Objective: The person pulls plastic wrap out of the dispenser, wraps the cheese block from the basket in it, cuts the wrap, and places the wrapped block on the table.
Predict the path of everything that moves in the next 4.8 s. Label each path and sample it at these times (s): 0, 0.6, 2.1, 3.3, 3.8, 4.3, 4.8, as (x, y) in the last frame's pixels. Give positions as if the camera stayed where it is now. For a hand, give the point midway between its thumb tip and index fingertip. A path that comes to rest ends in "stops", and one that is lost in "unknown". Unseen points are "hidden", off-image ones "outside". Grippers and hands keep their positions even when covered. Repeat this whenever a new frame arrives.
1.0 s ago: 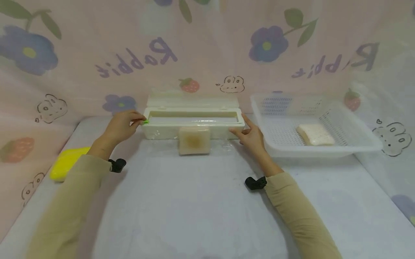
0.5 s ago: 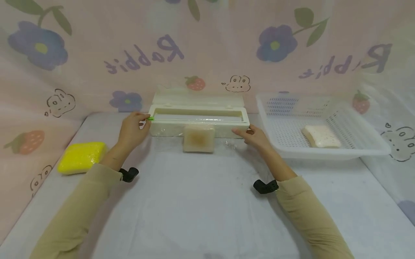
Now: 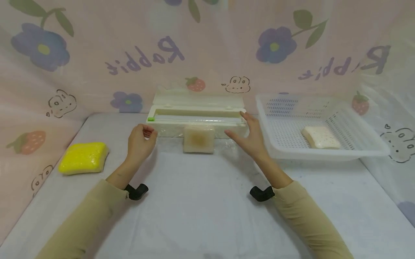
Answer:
speckled white cheese block with a browned side: (199, 139) (199, 139) (200, 142) (204, 163) (204, 169) stops
clear plastic wrap sheet: (198, 140) (198, 140) (198, 139) (205, 162) (205, 169) stops
left hand: (154, 132) (179, 152) (184, 146) (194, 158) (195, 163) (192, 153) (198, 154)
right hand: (235, 121) (213, 124) (210, 137) (217, 166) (217, 172) (215, 152) (211, 152)

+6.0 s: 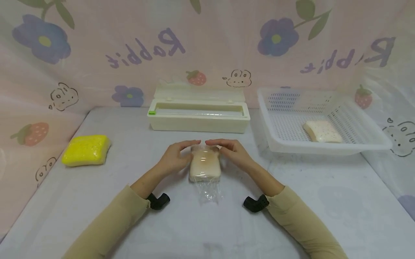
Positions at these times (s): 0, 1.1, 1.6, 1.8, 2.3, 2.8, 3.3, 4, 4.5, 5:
left hand: (198, 150) (190, 166) (200, 170) (201, 169) (201, 164) (199, 164) (203, 183) (202, 177) (207, 180) (207, 173)
right hand: (216, 147) (216, 166) (211, 172) (211, 171) (212, 167) (213, 166) (228, 176) (222, 172) (221, 155) (215, 151)

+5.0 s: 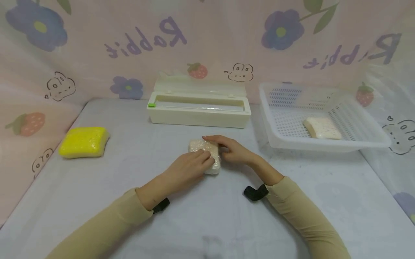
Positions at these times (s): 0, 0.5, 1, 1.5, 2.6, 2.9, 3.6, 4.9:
speckled white cheese block with a browned side: (205, 156) (205, 153) (200, 148) (188, 138) (151, 129) (141, 132) (127, 136) (122, 135)
clear plastic wrap sheet: (205, 156) (205, 153) (200, 148) (188, 138) (151, 129) (141, 132) (127, 136) (122, 135)
left hand: (207, 167) (202, 163) (189, 152) (174, 139) (132, 126) (122, 127) (112, 133) (147, 122)
right hand: (215, 146) (213, 145) (210, 142) (203, 131) (168, 133) (157, 135) (142, 140) (176, 136)

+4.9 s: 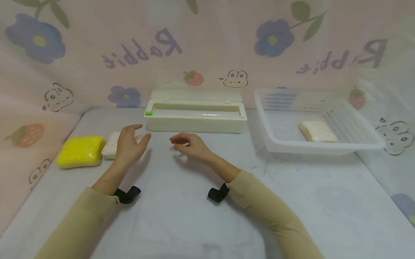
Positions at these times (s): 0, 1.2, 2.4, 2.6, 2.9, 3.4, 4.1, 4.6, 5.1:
clear plastic wrap sheet: hidden (196, 113) (195, 113) (196, 113) (196, 112) (196, 108) (197, 104) (196, 102) (197, 99)
left hand: (144, 130) (160, 111) (159, 111) (160, 109) (160, 107) (157, 101) (153, 93) (149, 88) (147, 83)
right hand: (173, 143) (227, 113) (233, 114) (235, 110) (237, 108) (242, 101) (245, 93) (249, 90) (254, 84)

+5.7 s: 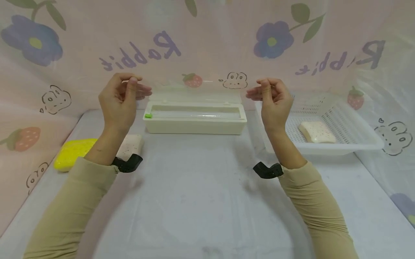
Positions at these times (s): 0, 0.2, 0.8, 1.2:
left hand: (140, 77) (137, 74) (127, 66) unknown
right hand: (263, 80) (266, 77) (279, 67) unknown

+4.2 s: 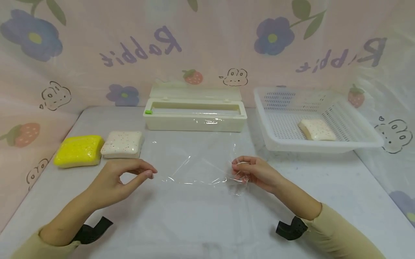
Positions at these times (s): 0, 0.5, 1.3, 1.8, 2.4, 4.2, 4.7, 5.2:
clear plastic wrap sheet: (195, 153) (196, 157) (198, 162) stops
left hand: (152, 176) (153, 187) (157, 203) (155, 195) (153, 190) stops
right hand: (235, 169) (240, 176) (244, 185) (246, 189) (253, 187) unknown

